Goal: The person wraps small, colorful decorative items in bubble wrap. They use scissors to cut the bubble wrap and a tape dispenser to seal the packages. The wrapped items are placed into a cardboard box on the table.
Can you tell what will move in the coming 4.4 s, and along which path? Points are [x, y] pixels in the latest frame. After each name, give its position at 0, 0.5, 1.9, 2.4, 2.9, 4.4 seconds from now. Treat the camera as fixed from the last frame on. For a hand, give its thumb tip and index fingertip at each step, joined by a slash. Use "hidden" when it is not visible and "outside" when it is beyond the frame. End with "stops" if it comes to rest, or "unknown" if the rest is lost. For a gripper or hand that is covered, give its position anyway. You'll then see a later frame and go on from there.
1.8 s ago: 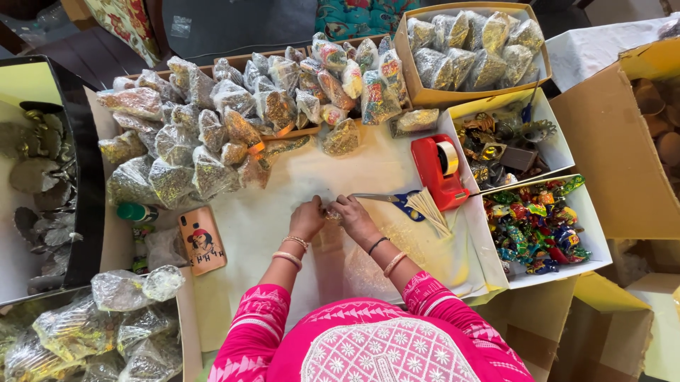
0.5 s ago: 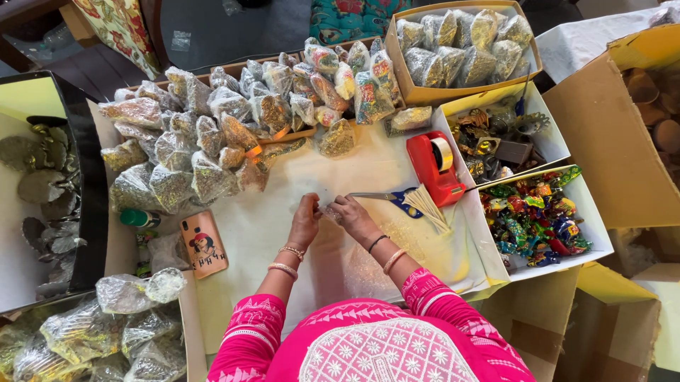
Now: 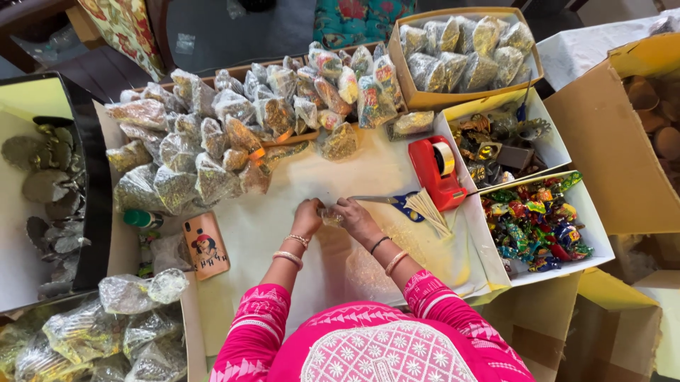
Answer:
left hand: [319, 212]/[322, 206] [329, 214]/[321, 206] [331, 240]/[326, 222] [336, 226]/[341, 222] [307, 227]/[307, 215] [333, 230]/[332, 225]

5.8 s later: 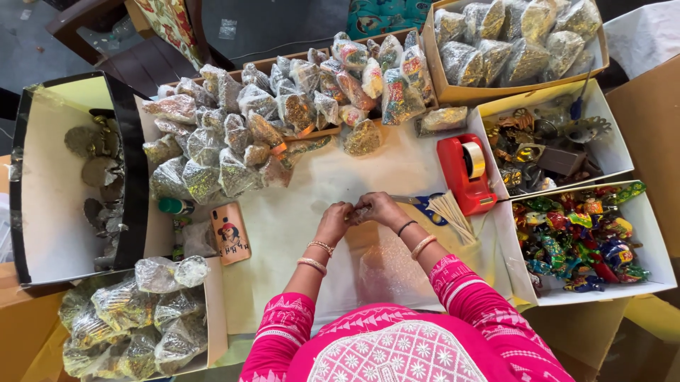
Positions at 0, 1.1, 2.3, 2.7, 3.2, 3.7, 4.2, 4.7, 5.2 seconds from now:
left hand: [356, 221]/[352, 214] [363, 223]/[364, 204] stops
right hand: [359, 220]/[359, 208] [382, 213]/[383, 209] [378, 218]/[372, 209] [373, 224]/[367, 206] [376, 216]/[376, 208] [375, 209]/[376, 204] [368, 210]/[371, 205] [373, 215]/[368, 202] [363, 214]/[360, 201]

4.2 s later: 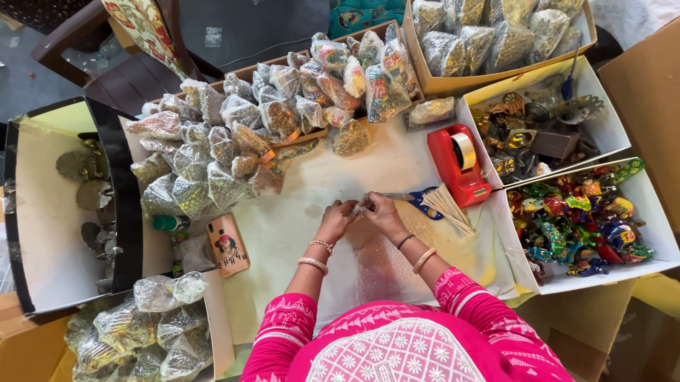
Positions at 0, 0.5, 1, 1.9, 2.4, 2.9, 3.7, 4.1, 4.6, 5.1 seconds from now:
small bubble-wrapped decorative item: [359, 209] [362, 209] [359, 208] [354, 211] [355, 208] [354, 211] [354, 211] [356, 208] [352, 211] [344, 215]
left hand: [361, 214]/[357, 202] [359, 215]/[356, 202] [357, 216]/[355, 206] [358, 220]/[346, 210] [357, 215]/[347, 210] [359, 216]/[348, 212] [356, 216]/[348, 211] [357, 216]/[348, 209] [355, 217]/[347, 209] [337, 223]/[330, 215]
right hand: [361, 208]/[364, 204] [366, 213]/[361, 200] [357, 213]/[353, 200] [354, 212]/[351, 203] [355, 209]/[350, 203] [355, 204]/[352, 203] [357, 210]/[352, 202] [357, 211]/[352, 201] [353, 215]/[349, 209] [352, 213]/[346, 206]

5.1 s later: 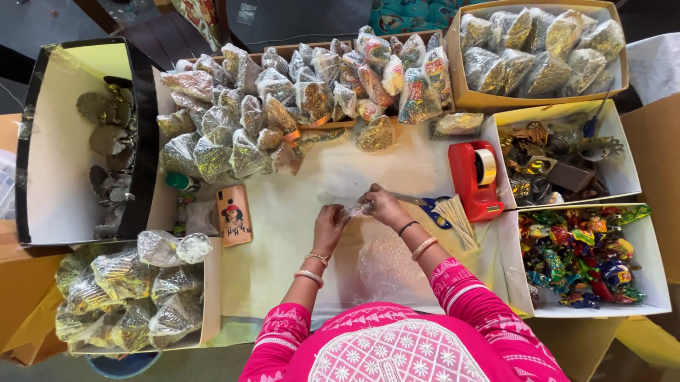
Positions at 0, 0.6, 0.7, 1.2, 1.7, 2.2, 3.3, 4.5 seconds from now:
small bubble-wrapped decorative item: [356, 210] [362, 209] [360, 209] [362, 210] [361, 210] [364, 211] [366, 205] [369, 206]
left hand: [348, 217]/[342, 208] [352, 218]/[350, 215] [349, 217]/[349, 212] [350, 211]/[347, 207] [353, 221]/[348, 213] [359, 216]/[358, 208] [360, 210]/[361, 207] [372, 217]/[364, 205]

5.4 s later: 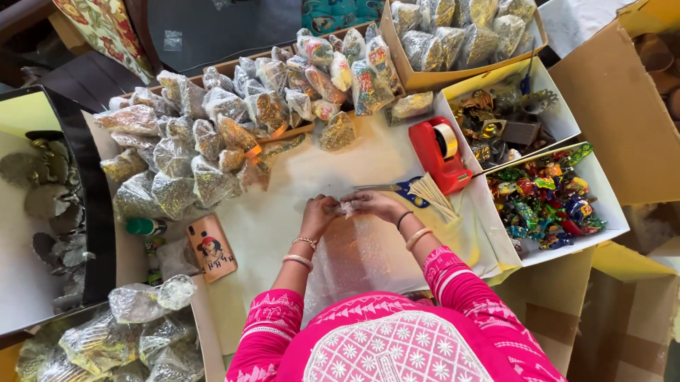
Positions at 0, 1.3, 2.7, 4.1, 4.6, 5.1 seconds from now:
right hand: [352, 200]/[342, 201] [344, 207]/[345, 201] [472, 164]/[475, 163] [455, 203]/[455, 203] [348, 209]/[353, 206] [349, 211]/[352, 207]

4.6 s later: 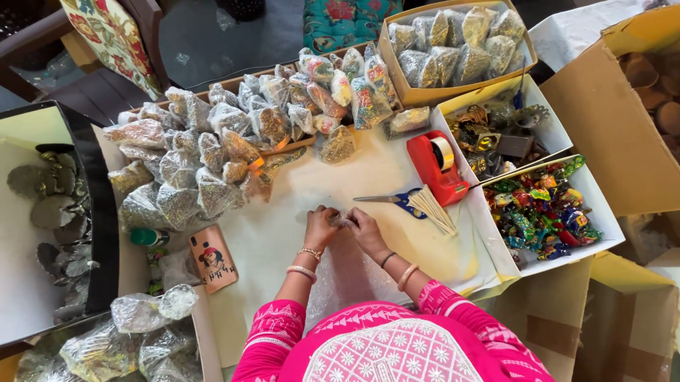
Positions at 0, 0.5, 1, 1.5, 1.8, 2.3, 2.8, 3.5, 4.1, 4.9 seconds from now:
small bubble-wrapped decorative item: [341, 222] [341, 220] [345, 219] [342, 219] [344, 218] [342, 220] [344, 220] [346, 223] [345, 238] [229, 310]
left hand: [343, 223]/[338, 214] [343, 224]/[338, 215] [339, 224]/[338, 214] [341, 220]/[338, 213] [341, 220]/[338, 215] [342, 220]/[338, 215] [343, 221]/[339, 214] [332, 217]/[333, 215] [342, 250]/[329, 228] [237, 308]/[222, 301]
right hand: [345, 221]/[350, 218] [346, 223]/[349, 219] [344, 223]/[352, 213] [345, 224]/[350, 213] [347, 228]/[344, 212] [346, 225]/[342, 211] [344, 226]/[347, 215] [359, 234]/[355, 214] [358, 248]/[355, 228] [363, 271]/[352, 256]

